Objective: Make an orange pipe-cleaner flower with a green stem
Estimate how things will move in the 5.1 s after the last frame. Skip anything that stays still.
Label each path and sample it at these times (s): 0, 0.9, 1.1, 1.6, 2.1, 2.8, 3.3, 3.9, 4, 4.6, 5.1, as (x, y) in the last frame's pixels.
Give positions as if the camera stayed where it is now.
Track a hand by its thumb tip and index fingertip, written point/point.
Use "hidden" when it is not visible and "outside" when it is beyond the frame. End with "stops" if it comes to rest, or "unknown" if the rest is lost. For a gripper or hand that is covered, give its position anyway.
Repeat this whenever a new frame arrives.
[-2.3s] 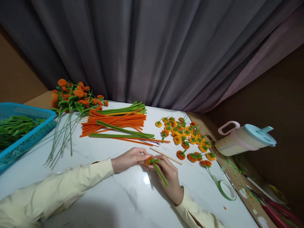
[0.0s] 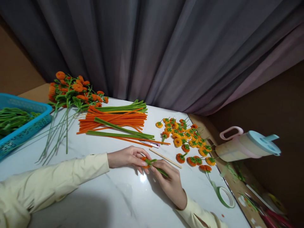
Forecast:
orange pipe-cleaner flower with green stem: (147, 163) (147, 165) (146, 162) (144, 155) (145, 158) (144, 160) (146, 158) (144, 159) (143, 159) (145, 154) (145, 154)
thin wooden stick: (165, 158) (157, 153) (155, 152) (174, 186) (166, 191) (165, 186) (165, 188) (151, 160) (151, 163) (154, 162) (153, 164)
left hand: (148, 164)/(152, 161) (150, 163)/(150, 162) (148, 161)/(147, 157) (145, 159)/(147, 156) (145, 164)/(150, 162) (148, 165)/(145, 160) (148, 160)/(145, 156) (145, 148)/(145, 152) (146, 150)/(146, 152) (147, 158)/(149, 149) (146, 152)/(149, 157)
right hand: (155, 168)/(150, 167) (163, 158)/(158, 160) (160, 154)/(159, 154) (162, 171)/(155, 162) (153, 165)/(148, 155) (150, 166)/(144, 159) (152, 167)/(146, 168) (156, 173)/(144, 152) (158, 176)/(143, 154) (152, 163)/(147, 151) (155, 165)/(147, 151)

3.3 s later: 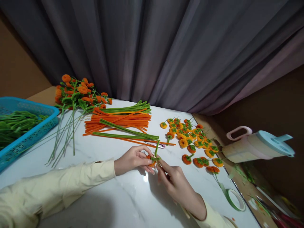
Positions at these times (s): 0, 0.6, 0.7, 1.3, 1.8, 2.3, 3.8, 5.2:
orange pipe-cleaner flower with green stem: (152, 160) (150, 161) (149, 161) (151, 156) (151, 156) (148, 147) (152, 179) (154, 180)
thin wooden stick: (173, 191) (157, 162) (157, 165) (160, 164) (160, 166) (160, 165) (167, 171) (167, 171)
left hand: (154, 162)/(151, 158) (151, 150)/(151, 153) (152, 152)/(151, 154) (153, 160)/(155, 151) (152, 154)/(155, 159) (151, 148)/(152, 152) (152, 173)/(154, 186) (153, 175)/(159, 173)
right hand: (158, 169)/(152, 170) (163, 175)/(150, 154) (165, 179)/(149, 155) (159, 166)/(152, 152) (162, 167)/(153, 152) (159, 164)/(156, 158) (162, 181)/(156, 178) (170, 189)/(160, 178)

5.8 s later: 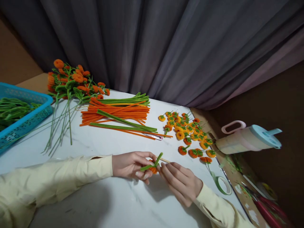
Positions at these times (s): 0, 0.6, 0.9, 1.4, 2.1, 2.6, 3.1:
orange pipe-cleaner flower with green stem: (153, 168) (154, 169) (154, 166) (158, 154) (157, 139) stops
left hand: (152, 164)/(157, 163) (157, 166)/(156, 164) (156, 170)/(159, 167) (158, 153)/(162, 157) (156, 138)/(157, 142) (155, 131)/(160, 137) (159, 136)/(161, 134)
right hand: (168, 183)/(159, 174) (171, 178)/(159, 171) (173, 170)/(161, 174) (166, 159)/(160, 164) (165, 143)/(159, 148) (159, 142)/(160, 147) (161, 142)/(160, 146)

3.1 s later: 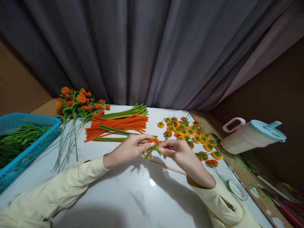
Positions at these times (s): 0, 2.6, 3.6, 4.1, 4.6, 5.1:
orange pipe-cleaner flower with green stem: (154, 145) (151, 155) (148, 151) (148, 154) stops
left hand: (155, 143)/(158, 141) (149, 158)/(153, 153) (150, 154)/(149, 151) (151, 156)/(150, 155) (151, 155)/(150, 155) (152, 158)/(151, 152)
right hand: (158, 149)/(158, 152) (159, 164)/(169, 170) (152, 151)/(158, 156) (156, 152)/(158, 160) unknown

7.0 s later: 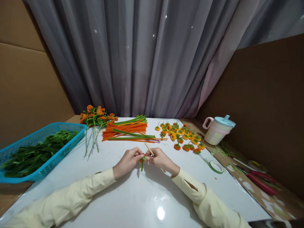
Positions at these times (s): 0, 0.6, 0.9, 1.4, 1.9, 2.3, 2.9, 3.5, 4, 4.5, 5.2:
orange pipe-cleaner flower with green stem: (143, 159) (142, 156) (139, 147) (143, 151) (145, 153) (145, 157) (146, 159) (143, 159) (145, 155) (143, 154) (142, 150)
thin wooden stick: (154, 156) (154, 149) (159, 158) (161, 166) (161, 166) (161, 167) (161, 165) (151, 160) (155, 160) (154, 159) (153, 154)
left hand: (145, 154)/(143, 158) (142, 154)/(144, 154) (139, 146)/(141, 145) (144, 153)/(147, 149) (146, 154)/(150, 152) (146, 156)/(150, 156) (147, 158)/(151, 158) (144, 152)/(149, 156) (145, 156)/(149, 153) (145, 156)/(148, 151) (142, 150)/(145, 151)
right hand: (147, 157)/(147, 160) (149, 147)/(148, 149) (150, 152)/(146, 157) (147, 151)/(142, 151) (147, 153)/(142, 152) (149, 158)/(142, 156) (148, 160)/(144, 156) (157, 165)/(144, 156) (151, 159)/(143, 153) (150, 158)/(143, 157) (152, 154)/(148, 151)

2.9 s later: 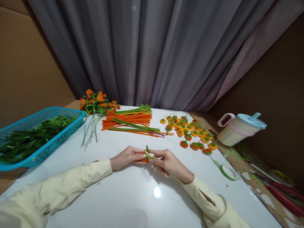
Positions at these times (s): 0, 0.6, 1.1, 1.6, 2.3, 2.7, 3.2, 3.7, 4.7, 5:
orange pipe-cleaner flower with green stem: (146, 156) (144, 156) (145, 152) (144, 151) (142, 146) (141, 151) (143, 157) (143, 157) (144, 160) (146, 159)
thin wooden stick: (164, 168) (153, 158) (157, 161) (156, 160) (155, 153) (151, 151) (164, 151) stops
left hand: (147, 156)/(152, 155) (144, 148)/(150, 153) (145, 154)/(150, 149) (145, 154)/(150, 147) (143, 146)/(146, 148) (141, 148)/(147, 151) (144, 154)/(146, 160) (144, 154)/(146, 159) (143, 158)/(147, 160) (147, 156)/(147, 154)
right hand: (149, 159)/(144, 152) (159, 164)/(144, 152) (153, 157)/(144, 149) (151, 156)/(143, 154) (154, 152)/(150, 146) (155, 150)/(153, 151) (151, 158)/(145, 154) (150, 157)/(146, 157) (155, 165)/(145, 159) (155, 162)/(147, 158)

